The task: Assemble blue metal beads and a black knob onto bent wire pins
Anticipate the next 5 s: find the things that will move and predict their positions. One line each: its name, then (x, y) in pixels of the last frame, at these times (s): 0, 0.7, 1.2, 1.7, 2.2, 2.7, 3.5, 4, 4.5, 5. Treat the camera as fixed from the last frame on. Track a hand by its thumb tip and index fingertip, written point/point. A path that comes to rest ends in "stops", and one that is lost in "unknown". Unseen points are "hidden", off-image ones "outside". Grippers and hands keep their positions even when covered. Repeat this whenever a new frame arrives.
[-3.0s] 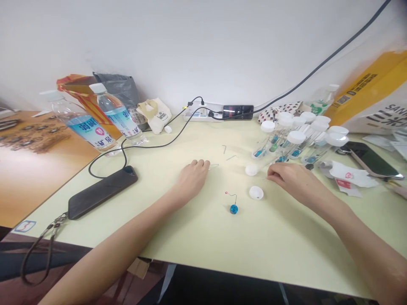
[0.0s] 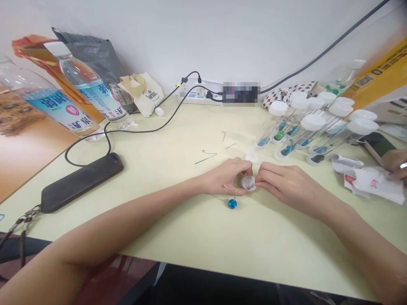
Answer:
white plastic cap: (248, 182) (248, 182) (248, 183) (248, 182) (249, 181) (248, 177) stops
left hand: (250, 192)/(249, 182) (251, 193)/(249, 182) (252, 193)/(249, 181) (251, 193)/(249, 182) (255, 192)/(249, 180) (252, 187)/(249, 175) (251, 185)/(249, 175) (251, 183)/(250, 174) stops
right hand: (262, 182)/(260, 185) (262, 182)/(260, 186) (263, 182)/(258, 185) (262, 182)/(257, 185) (256, 178)/(256, 183) (261, 172)/(259, 175) (257, 178)/(258, 178) stops

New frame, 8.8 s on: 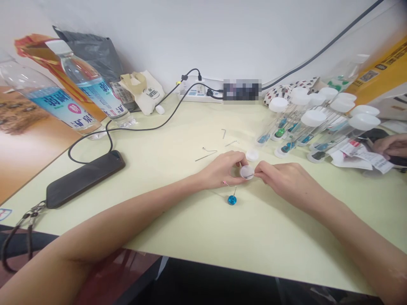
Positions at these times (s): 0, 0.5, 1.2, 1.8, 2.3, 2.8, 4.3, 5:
metal hex key: (251, 175) (250, 176) (250, 176) (252, 173) (253, 166) (253, 168) (241, 176) (240, 177)
blue bead with bent wire pin: (232, 200) (232, 200) (232, 200) (232, 200) (232, 200) (232, 200) (229, 175) (229, 176)
left hand: (249, 180)/(248, 172) (247, 180)/(247, 172) (248, 180)/(247, 172) (250, 178)/(247, 169) (248, 177)/(247, 167) (227, 173)/(226, 178) (234, 186)/(235, 179) (234, 185)/(239, 174)
right hand: (258, 176)/(263, 177) (262, 178)/(264, 181) (262, 178)/(263, 182) (259, 170)/(262, 174) (258, 166)/(261, 173) (254, 167)/(253, 174) (247, 180)/(250, 185) (248, 183)/(250, 186)

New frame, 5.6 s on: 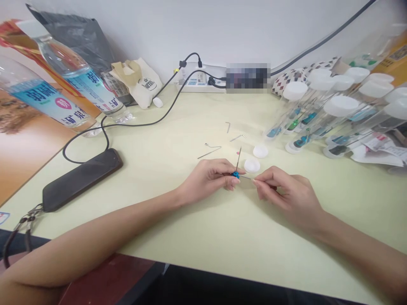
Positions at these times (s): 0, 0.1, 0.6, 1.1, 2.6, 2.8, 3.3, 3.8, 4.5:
blue bead with bent wire pin: (236, 175) (236, 175) (233, 176) (230, 168) (232, 173) stops
right hand: (259, 184)/(260, 188) (258, 184)/(259, 189) (254, 181)/(253, 184) (259, 182)/(257, 181) (264, 184)/(255, 182) (262, 183)/(255, 185) (253, 183)/(249, 174) (261, 181)/(253, 186) (264, 185)/(250, 179)

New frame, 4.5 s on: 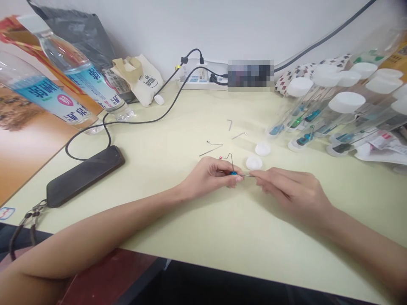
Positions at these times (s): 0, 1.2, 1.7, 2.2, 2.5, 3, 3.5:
blue bead with bent wire pin: (234, 173) (233, 171) (231, 168) (230, 166) (230, 166) (229, 164) (228, 163)
left hand: (243, 180)/(246, 181) (243, 178)/(243, 180) (241, 175)/(242, 178) (241, 174)/(240, 177) (240, 173)/(240, 174) stops
right hand: (267, 182)/(252, 177) (264, 184)/(256, 178) (280, 164)/(290, 177) (324, 162)/(311, 144) (323, 157)/(315, 153) (324, 156)/(311, 145) (321, 155)/(314, 135)

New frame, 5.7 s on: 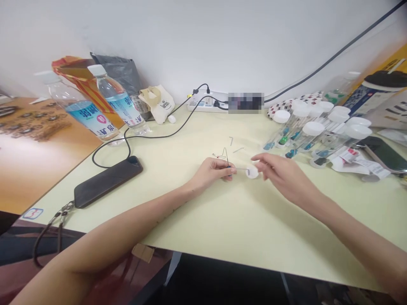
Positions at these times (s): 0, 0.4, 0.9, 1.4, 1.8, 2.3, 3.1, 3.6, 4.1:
metal hex key: (244, 169) (244, 175) (244, 176) (245, 175) (246, 172) (247, 180) (247, 175) (242, 182) (240, 182)
blue bead with bent wire pin: (228, 165) (233, 174) (233, 174) (233, 173) (232, 171) (235, 176) (235, 174) (227, 164) (228, 162)
left hand: (238, 171)/(238, 175) (240, 179)/(242, 180) (241, 178)/(241, 181) (242, 179)/(242, 181) (241, 176)/(240, 181) (243, 181)/(244, 182) (242, 180)/(243, 180) (228, 158)/(232, 160) (230, 159)/(229, 160)
right hand: (259, 164)/(253, 166) (249, 177)/(243, 175) (255, 177)/(247, 179) (257, 178)/(249, 178) (250, 181)/(247, 174) (254, 174)/(249, 177) (257, 176)/(254, 184) (252, 183)/(252, 185) unknown

